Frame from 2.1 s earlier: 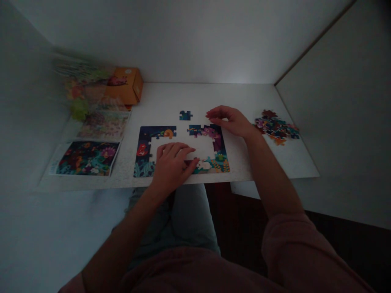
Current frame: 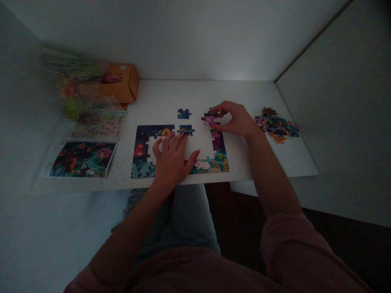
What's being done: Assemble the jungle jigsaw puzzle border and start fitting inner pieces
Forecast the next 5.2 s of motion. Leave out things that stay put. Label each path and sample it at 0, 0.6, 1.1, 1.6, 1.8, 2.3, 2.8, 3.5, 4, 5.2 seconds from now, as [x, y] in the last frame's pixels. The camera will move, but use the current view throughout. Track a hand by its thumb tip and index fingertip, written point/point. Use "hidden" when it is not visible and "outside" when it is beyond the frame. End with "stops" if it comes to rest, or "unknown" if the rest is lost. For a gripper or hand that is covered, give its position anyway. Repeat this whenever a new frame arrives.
pink flower puzzle piece: [210, 120] [208, 122] [207, 123] [205, 119] [203, 122] [220, 139] [226, 133] [222, 138] [222, 137] [226, 135]
dark blue puzzle piece with purple tab: [186, 129] [192, 131] [196, 132] stops
left hand: [198, 151]/[194, 137] [204, 156]/[201, 140] [207, 161]/[205, 143] [171, 162]/[168, 145] [170, 163]/[164, 146] [161, 165]/[158, 142] [164, 168]/[160, 145] stops
right hand: [209, 127]/[209, 115] [207, 130]/[209, 119] [209, 126]/[206, 123] [207, 124]/[207, 118] [205, 128]/[205, 116] [219, 145]/[227, 132] [224, 138]/[229, 130] [218, 144]/[223, 132] [220, 141]/[224, 131] [224, 138]/[231, 134]

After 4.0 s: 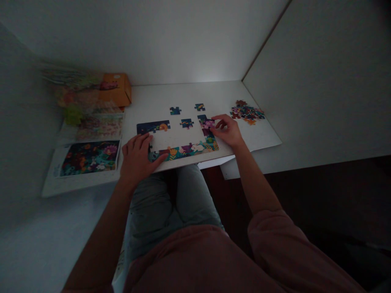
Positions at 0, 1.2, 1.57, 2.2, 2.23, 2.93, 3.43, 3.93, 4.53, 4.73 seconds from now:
dark blue puzzle piece with purple tab: [187, 123] [187, 123] [187, 123] [187, 123] [187, 123] [187, 123] [187, 123] [187, 123] [181, 122] [178, 123]
left hand: [165, 153]/[158, 137] [166, 153]/[159, 138] [166, 152]/[159, 137] [166, 152]/[160, 139] [166, 152]/[160, 139] [166, 152]/[161, 138] [166, 153]/[161, 138] [174, 151]/[170, 137] [195, 137]/[191, 128] [189, 139]/[185, 127]

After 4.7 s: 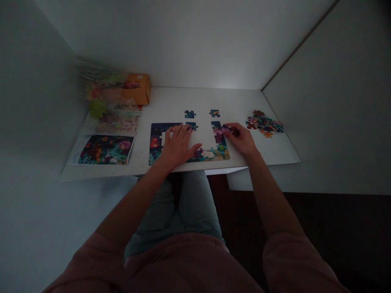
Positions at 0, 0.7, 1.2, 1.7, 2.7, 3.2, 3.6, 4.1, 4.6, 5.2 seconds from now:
dark blue puzzle piece with purple tab: [191, 126] [190, 126] [190, 126] [191, 126] [199, 128] stops
teal puzzle piece with yellow streak: [215, 113] [215, 113] [215, 113] [214, 114] [185, 127] [187, 128] stops
left hand: [201, 143]/[198, 131] [171, 145]/[171, 132] [172, 146]/[172, 131] [203, 143]/[200, 132] [179, 126]/[177, 125] [182, 127]/[180, 125] [183, 126]/[183, 125] [183, 126]/[185, 125] [181, 131]/[182, 128] [181, 134]/[182, 131]
right hand: [222, 131]/[223, 128] [225, 130]/[224, 127] [221, 120]/[221, 114] [214, 118]/[216, 113] [190, 131]/[187, 129] [197, 135]/[195, 124] [199, 134]/[199, 126] [198, 134]/[195, 125] stops

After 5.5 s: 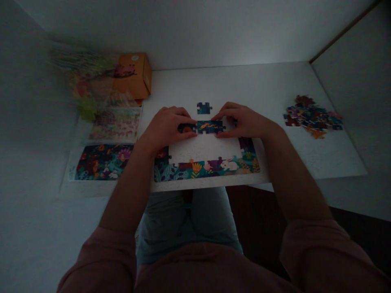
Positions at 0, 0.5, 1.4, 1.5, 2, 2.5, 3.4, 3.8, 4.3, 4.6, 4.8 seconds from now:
blue and teal puzzle piece: [204, 107] [204, 107] [204, 107] [204, 107] [204, 107] [204, 107] [204, 107] [204, 108] [204, 117] [203, 117] [202, 110]
teal puzzle piece with yellow streak: [204, 127] [204, 127] [199, 129] [199, 129] [199, 128] [199, 128] [225, 100] stops
left hand: [196, 133]/[196, 128] [193, 129]/[196, 127] [195, 127]/[189, 123] [196, 127]/[189, 123] [196, 127]/[189, 123] [196, 126]/[190, 122] [191, 136]/[189, 125] [193, 127]/[188, 121] [199, 116]/[194, 111] [204, 124]/[200, 111] [203, 114]/[193, 110]
right hand: [215, 138]/[210, 125] [217, 136]/[212, 123] [205, 137]/[200, 123] [205, 136]/[200, 121] [207, 135]/[204, 124] [204, 137]/[199, 120] [226, 104]/[230, 98] [206, 112]/[208, 103] [203, 121]/[206, 114] [204, 113]/[204, 104] [198, 122]/[204, 104]

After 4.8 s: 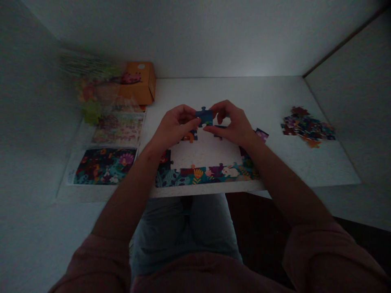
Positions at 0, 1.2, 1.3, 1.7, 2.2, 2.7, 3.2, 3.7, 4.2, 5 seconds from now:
dark blue puzzle piece with purple tab: [220, 131] [220, 131] [220, 131] [220, 131] [220, 131] [227, 120] [229, 130] stops
blue and teal puzzle piece: [205, 117] [203, 133] [203, 133] [203, 133] [206, 131] stops
teal puzzle piece with yellow streak: [226, 108] [226, 108] [226, 108] [226, 108] [226, 108] [226, 108] [226, 108] [226, 108] [226, 108] [218, 131]
left hand: [206, 121]/[196, 117] [192, 127]/[190, 122] [194, 130]/[191, 125] [201, 133]/[194, 127] [195, 132]/[193, 126] [195, 132]/[193, 126] [197, 131]/[193, 126] [200, 131]/[194, 126] [201, 131]/[194, 125] [195, 127]/[193, 123]
right hand: [202, 129]/[207, 111] [206, 141]/[205, 130] [206, 140]/[205, 130] [207, 135]/[206, 125] [219, 138]/[222, 128] [225, 121]/[228, 118] [228, 125]/[234, 120] unknown

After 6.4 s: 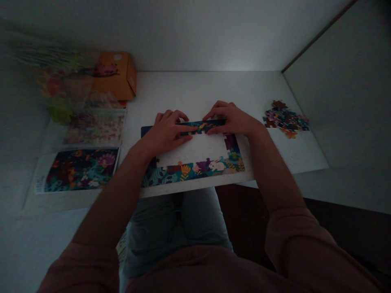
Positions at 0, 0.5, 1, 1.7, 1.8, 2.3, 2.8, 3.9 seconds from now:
pink flower puzzle piece: [245, 130] [245, 130] [245, 130] [245, 130] [245, 130] [245, 130] [230, 99] [179, 102]
left hand: [189, 137]/[197, 131] [190, 137]/[196, 131] [191, 138]/[198, 133] [200, 144]/[205, 135] [199, 143]/[204, 133] [170, 104]/[171, 104] [175, 107]/[173, 104] [174, 99]/[166, 107]
right hand: [205, 134]/[205, 123] [211, 135]/[212, 124] [205, 134]/[205, 124] [210, 133]/[212, 123] [212, 122]/[215, 116] [241, 133]/[249, 126] [234, 99]/[235, 94] [233, 70]/[240, 85]

